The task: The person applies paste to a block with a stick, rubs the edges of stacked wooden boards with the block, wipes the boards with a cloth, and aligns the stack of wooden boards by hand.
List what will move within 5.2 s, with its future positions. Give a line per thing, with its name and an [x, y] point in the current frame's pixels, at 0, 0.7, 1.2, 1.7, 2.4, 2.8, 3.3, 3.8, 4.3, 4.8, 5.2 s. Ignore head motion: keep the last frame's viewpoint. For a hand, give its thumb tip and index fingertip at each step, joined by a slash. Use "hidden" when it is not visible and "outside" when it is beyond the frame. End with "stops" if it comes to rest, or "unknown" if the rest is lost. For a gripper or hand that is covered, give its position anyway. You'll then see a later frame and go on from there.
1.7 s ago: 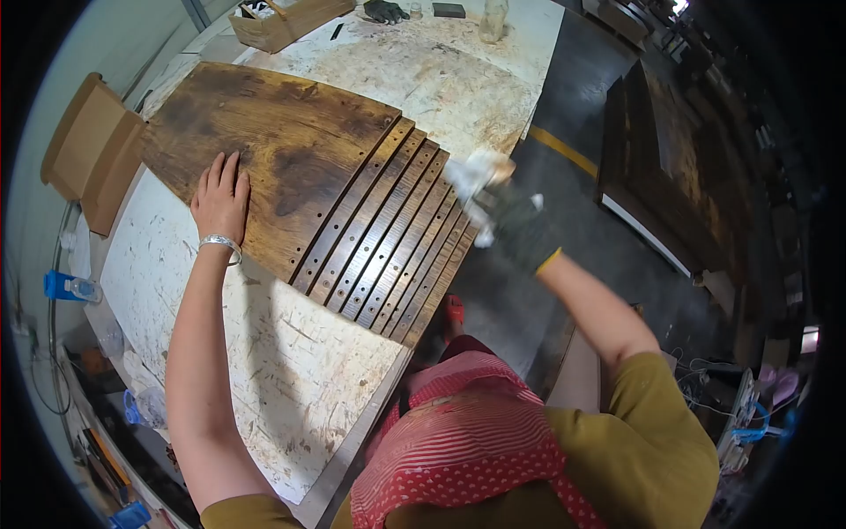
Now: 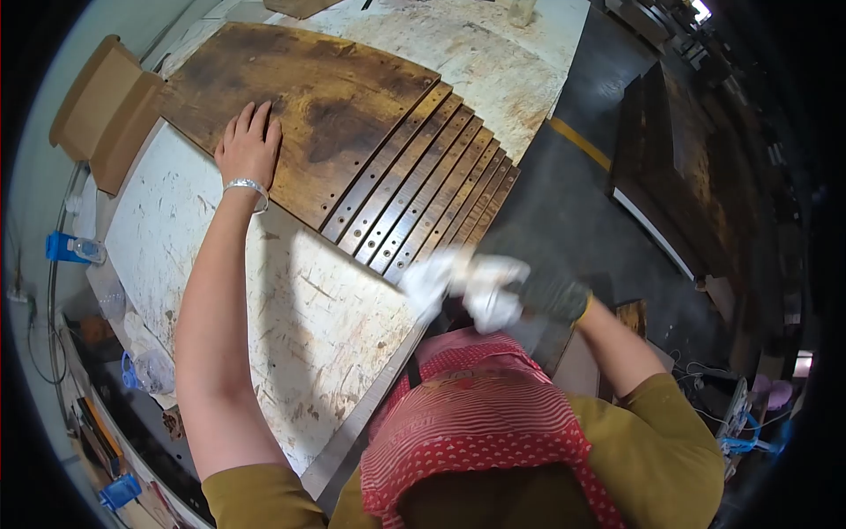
white cloth: [463, 282] [446, 280] [528, 184] [548, 148] [463, 36] [437, 25] [472, 32] stops
stack of brown wooden boards: [330, 135] [330, 135] [330, 135] [330, 135] [330, 135] [330, 135] [296, 118] [304, 118] [313, 124] [333, 146] [336, 153]
right hand: [492, 285]/[476, 277] [489, 265]/[476, 247] [520, 215]/[510, 208] [537, 160]/[532, 146] [486, 26]/[477, 8] outside [449, 42]/[432, 29] [388, 68]/[377, 61] [397, 58]/[386, 58] [416, 69]/[395, 79] [460, 103]/[443, 95]

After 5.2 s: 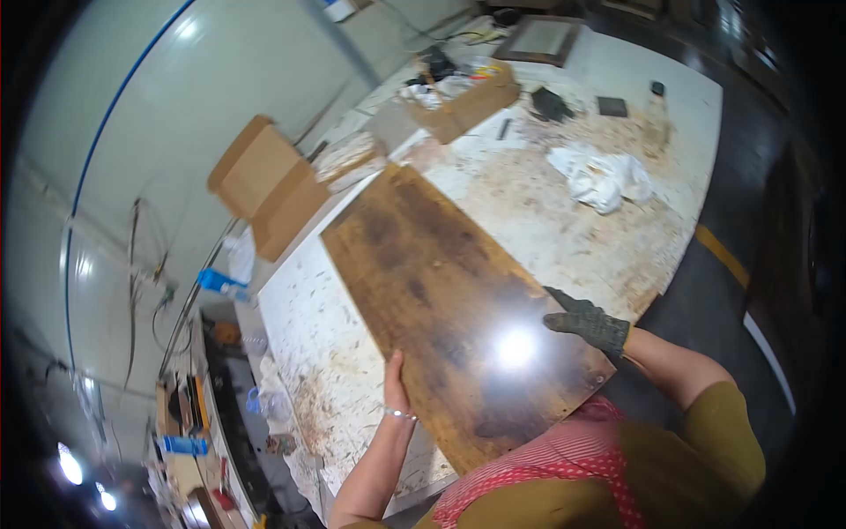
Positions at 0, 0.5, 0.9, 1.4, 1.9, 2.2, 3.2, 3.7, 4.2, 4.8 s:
stack of brown wooden boards: [456, 315] [464, 296] [450, 284] [460, 286] [477, 301] [480, 294] [467, 314] [473, 315] [505, 292] [569, 236]
left hand: [398, 354]/[413, 345] [328, 304]/[327, 295] [320, 222]/[318, 221] [341, 224]/[346, 232] [336, 225]/[357, 226] [333, 233]/[351, 230] [378, 333]/[403, 325] [376, 318]/[395, 318] [407, 313]/[421, 311] [494, 251]/[506, 258]
right hand: [543, 327]/[546, 291] [619, 356]/[599, 347] [583, 374]/[555, 362] [577, 367]/[552, 356] [600, 370]/[575, 367] [625, 365]/[602, 360] [596, 372]/[594, 359] [601, 381]/[593, 364] [638, 354]/[626, 343] [689, 286]/[681, 283]

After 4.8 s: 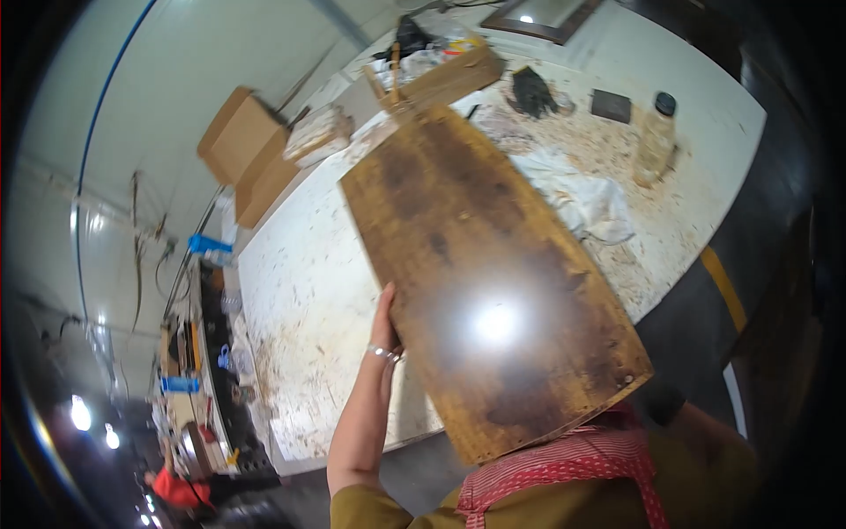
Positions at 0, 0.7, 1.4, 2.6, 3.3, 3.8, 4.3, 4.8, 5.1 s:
stack of brown wooden boards: [486, 275] [512, 249] [467, 242] [361, 339] [369, 325] [350, 336] [348, 351] [327, 352] [333, 346]
left hand: [387, 285]/[412, 284] [441, 280]/[429, 283] [429, 294]/[398, 290] [291, 401]/[311, 392] [384, 349]/[373, 311] [349, 385]/[332, 352] [281, 364]/[307, 357] [257, 351]/[279, 344] [256, 327]/[274, 323]
right hand: [606, 382]/[603, 370] [616, 349]/[613, 343] [671, 283]/[679, 269] [420, 326]/[412, 293] [433, 291]/[437, 241] [385, 296]/[402, 252] [343, 314]/[375, 276] [329, 300]/[346, 273] [332, 272]/[332, 267]

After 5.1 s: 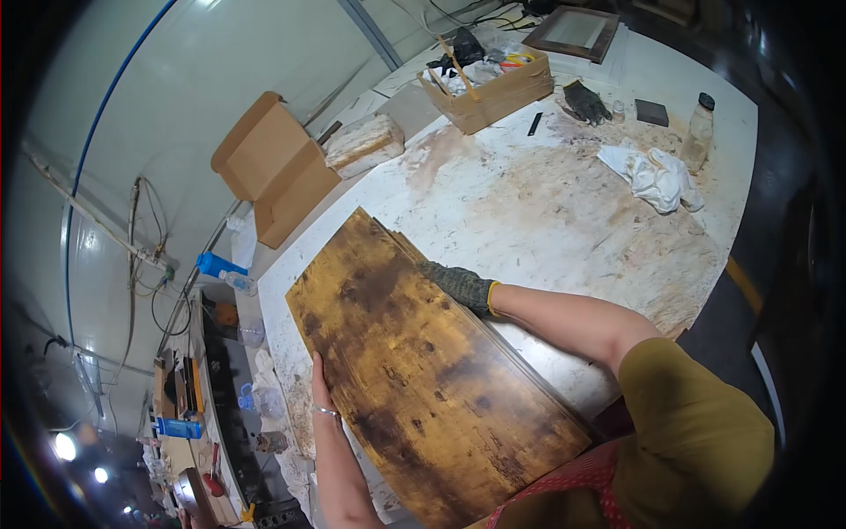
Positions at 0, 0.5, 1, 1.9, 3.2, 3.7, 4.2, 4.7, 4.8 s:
stack of brown wooden boards: [420, 368] [420, 363] [435, 373] [448, 391] [476, 433] [452, 421] [442, 407] [435, 393] [434, 400]
left hand: [313, 352]/[329, 348] [306, 357]/[316, 354] [300, 355]/[310, 349] [386, 489]/[394, 471] outside/[408, 512] [387, 519]/[406, 492] [372, 462]/[401, 441] [384, 471]/[403, 457] [411, 504]/[416, 486]
right hand: [424, 274]/[414, 272] [420, 268]/[418, 265] [497, 328]/[480, 318] [558, 396]/[536, 377] [597, 469]/[592, 421] [601, 451]/[590, 415] [581, 461]/[577, 445] [574, 456]/[568, 427] [569, 463]/[565, 423]

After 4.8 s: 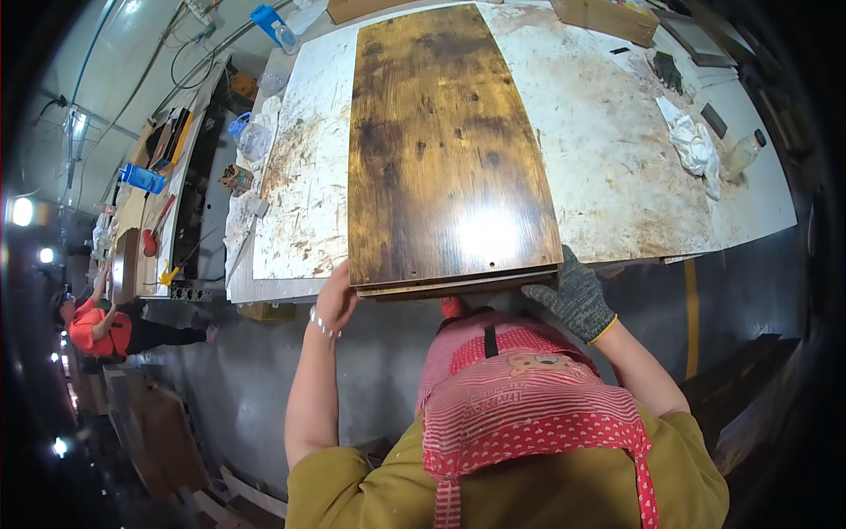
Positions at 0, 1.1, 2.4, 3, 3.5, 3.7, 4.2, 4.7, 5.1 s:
left hand: [357, 262]/[367, 251] [389, 292]/[377, 278] [404, 302]/[375, 265] [371, 263]/[338, 220] [369, 234]/[342, 202] [376, 244]/[354, 211] [385, 257]/[355, 218] [387, 257]/[358, 219] [387, 259]/[361, 228]
right hand: [531, 290]/[544, 245] [525, 286]/[541, 254] [527, 290]/[544, 250] [531, 247]/[554, 205] [524, 218]/[545, 187] [522, 228]/[540, 200] [517, 236]/[542, 209] [514, 238]/[537, 210] [516, 245]/[539, 214]

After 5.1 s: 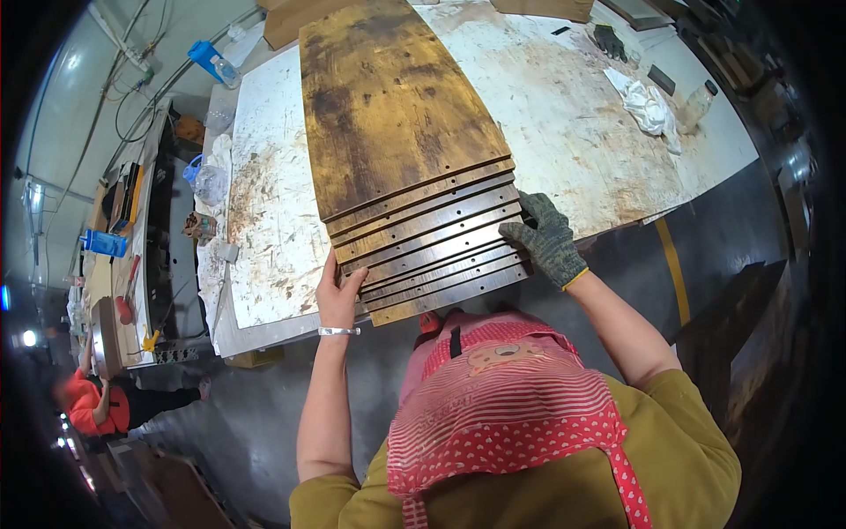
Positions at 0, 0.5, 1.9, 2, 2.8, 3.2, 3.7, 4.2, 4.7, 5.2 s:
stack of brown wooden boards: [399, 143] [399, 140] [395, 145] [395, 144] [402, 145] [397, 102] stops
small gray block: [227, 251] [227, 251] [227, 251] [227, 251] [227, 251] [227, 251] [217, 243] [221, 217] [177, 217] [174, 222]
flat wooden paste stick: hidden hidden hidden hidden hidden [187, 230] [187, 230] [184, 227] [177, 216] [175, 217]
left hand: [370, 275]/[335, 248] [370, 274]/[338, 249] [323, 195]/[314, 181] [322, 192]/[315, 181] [340, 222]/[331, 216] [304, 292]/[306, 272] [177, 240]/[176, 242] [178, 226]/[176, 227] [164, 213]/[167, 213] [164, 215]/[168, 216]
right hand: [503, 231]/[518, 196] [500, 226]/[516, 194] [478, 139]/[490, 117] [478, 136]/[493, 118] [486, 152]/[493, 138] [353, 178]/[360, 143] [222, 254]/[219, 235] [221, 204]/[222, 216] [182, 212]/[175, 207] [179, 214]/[173, 213]

